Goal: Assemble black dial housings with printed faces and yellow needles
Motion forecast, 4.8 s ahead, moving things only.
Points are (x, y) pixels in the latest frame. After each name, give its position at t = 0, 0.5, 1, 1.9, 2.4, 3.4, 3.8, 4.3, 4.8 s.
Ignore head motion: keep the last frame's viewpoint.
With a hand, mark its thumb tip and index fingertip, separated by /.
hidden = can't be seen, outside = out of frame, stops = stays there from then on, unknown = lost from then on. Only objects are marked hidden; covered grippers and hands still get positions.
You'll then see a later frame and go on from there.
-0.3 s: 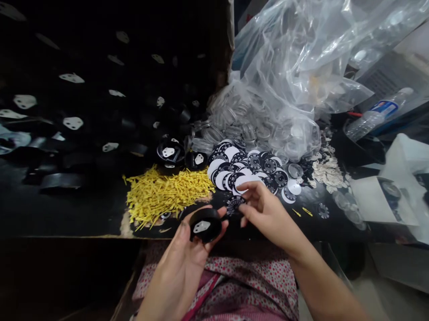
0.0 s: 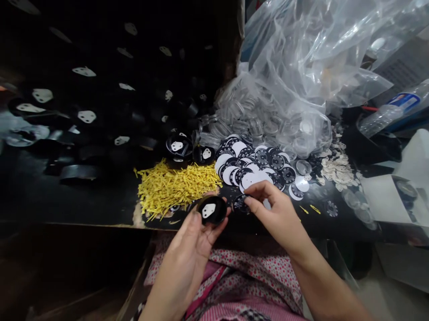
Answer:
black dial housing: (212, 210) (223, 211) (217, 218) (224, 216) (183, 226) (207, 204) (208, 208) (208, 207) (200, 205)
printed dial face: (240, 204) (231, 212) (242, 212) (228, 220) (188, 227) (209, 204) (210, 210) (209, 206) (201, 205)
left hand: (200, 206)/(213, 196) (218, 220)/(218, 200) (215, 214)/(219, 205) (226, 223)/(227, 205) (182, 231)/(182, 214) (207, 209)/(204, 190) (210, 215)/(209, 201) (210, 214)/(209, 195) (189, 211)/(195, 199)
right hand: (247, 199)/(247, 194) (233, 204)/(243, 206) (247, 205)/(244, 195) (232, 210)/(237, 206) (214, 197)/(213, 199) (216, 208)/(215, 214) (219, 212)/(221, 221) (218, 212)/(216, 212) (217, 214)/(218, 197)

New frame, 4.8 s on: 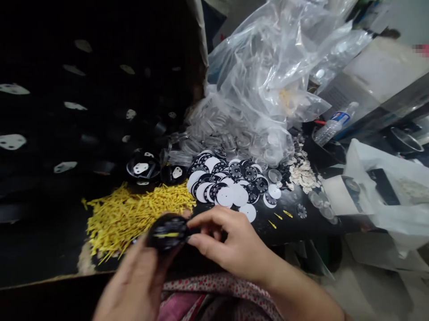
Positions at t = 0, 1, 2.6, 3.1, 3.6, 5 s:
black dial housing: (168, 233) (180, 221) hidden hidden hidden hidden
black dial housing: outside outside hidden (140, 244) (159, 229) (184, 243)
printed dial face: (169, 233) (180, 221) hidden hidden hidden hidden
printed dial face: hidden hidden hidden (234, 186) (189, 227) (186, 244)
left hand: (152, 243)/(161, 227) (169, 223)/(181, 217) unknown
right hand: (185, 241)/(186, 221) (192, 238)/(182, 223) (202, 224)/(197, 215) (234, 191)/(237, 178) (192, 237)/(188, 226) (193, 239)/(193, 227)

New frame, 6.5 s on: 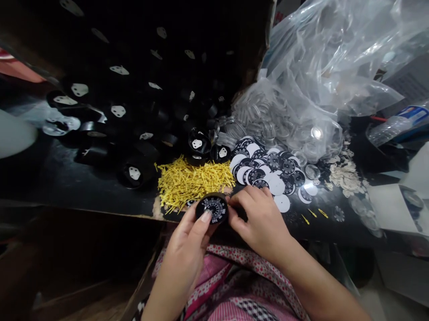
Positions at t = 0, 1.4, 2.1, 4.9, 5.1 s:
black dial housing: (212, 210) (223, 204) (230, 203) hidden hidden
black dial housing: (135, 173) (135, 173) (135, 173) (187, 215) (211, 218)
printed dial face: (214, 210) (224, 203) (233, 204) hidden hidden
left hand: (208, 208)/(209, 195) (223, 212)/(221, 193) (224, 202)/(219, 194) (172, 202)/(181, 204) (210, 203)/(209, 206)
right hand: (230, 205)/(230, 207) (234, 209)/(229, 208) (277, 136)/(276, 135) (262, 189)/(264, 176) (266, 183)/(268, 184)

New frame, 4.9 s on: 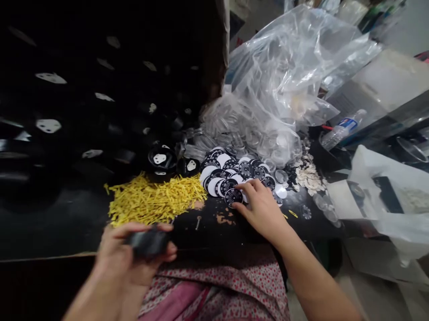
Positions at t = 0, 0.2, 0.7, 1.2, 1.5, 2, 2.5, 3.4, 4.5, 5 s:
black dial housing: (147, 243) (178, 240) (186, 223) (195, 218) (200, 224) (164, 240) (172, 222) (185, 225) hidden hidden
printed dial face: (233, 198) (237, 194) (219, 208) (198, 221) (200, 224) (163, 241) (167, 224) (182, 230) hidden hidden
clear plastic dial cover: hidden hidden hidden hidden hidden hidden (272, 179) (272, 179) (273, 170) (274, 167)
left hand: (122, 231)/(137, 231) (173, 225)/(174, 227) (172, 216)/(188, 209) (193, 222)/(194, 204) (200, 232)/(199, 212) (161, 238)/(157, 224) (166, 226)/(167, 210) (188, 232)/(186, 220) unknown
right hand: (235, 200)/(236, 186) (238, 194)/(241, 194) (224, 206)/(217, 194) (205, 211)/(209, 210) (205, 218)/(212, 214) (200, 204)/(197, 205) (192, 217)/(195, 218) (195, 232)/(198, 243) (245, 181)/(239, 180) (277, 172)/(269, 159)

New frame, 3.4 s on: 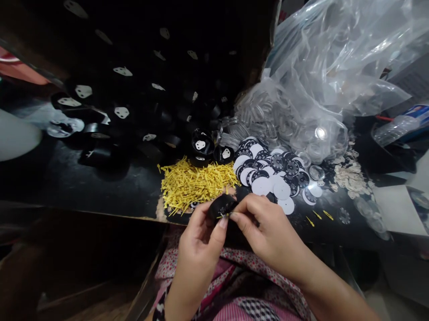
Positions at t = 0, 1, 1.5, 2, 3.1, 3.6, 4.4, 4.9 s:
black dial housing: (223, 207) hidden hidden (229, 202) (200, 249) hidden hidden hidden
black dial housing: (96, 157) (96, 157) (96, 157) (96, 157) (96, 157) (96, 148) (213, 212) (231, 201)
printed dial face: (225, 211) hidden hidden (231, 202) hidden hidden hidden hidden
printed dial face: hidden hidden hidden hidden hidden hidden (272, 176) (257, 203)
yellow needle: (224, 216) hidden hidden (231, 203) hidden hidden hidden hidden
clear plastic dial cover: (316, 172) (310, 163) (308, 161) (312, 157) hidden hidden hidden hidden
right hand: (234, 215)/(236, 225) (280, 173)/(272, 171) (313, 167)/(304, 152) (311, 161)/(305, 153) (227, 205)/(225, 216) (216, 227)/(215, 236) (278, 179)/(267, 173) (259, 198)/(254, 184)

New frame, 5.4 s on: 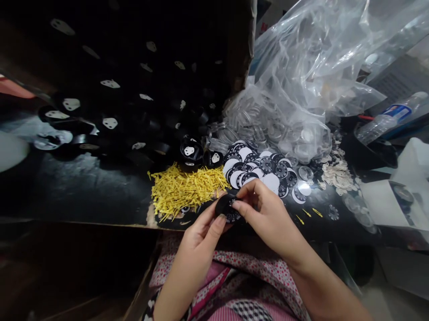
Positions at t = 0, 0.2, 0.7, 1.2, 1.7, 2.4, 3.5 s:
black dial housing: (227, 209) (225, 211) (196, 226) (192, 207) (210, 205) (210, 211) (225, 198)
printed dial face: (231, 210) (227, 213) (202, 227) (199, 207) (214, 205) (214, 217) (225, 201)
yellow needle: hidden hidden hidden (218, 207) (213, 210) (214, 220) (224, 203)
left hand: (224, 213)/(225, 197) (227, 217)/(227, 201) (198, 227)/(195, 214) (195, 206)/(199, 194) (215, 209)/(212, 193) (216, 218)/(214, 208) (218, 207)/(215, 193)
right hand: (235, 202)/(239, 199) (231, 209)/(235, 201) (222, 193)/(224, 197) (219, 207)/(222, 206) (221, 209)/(221, 214) (222, 219)/(231, 231) (269, 141)/(271, 141)

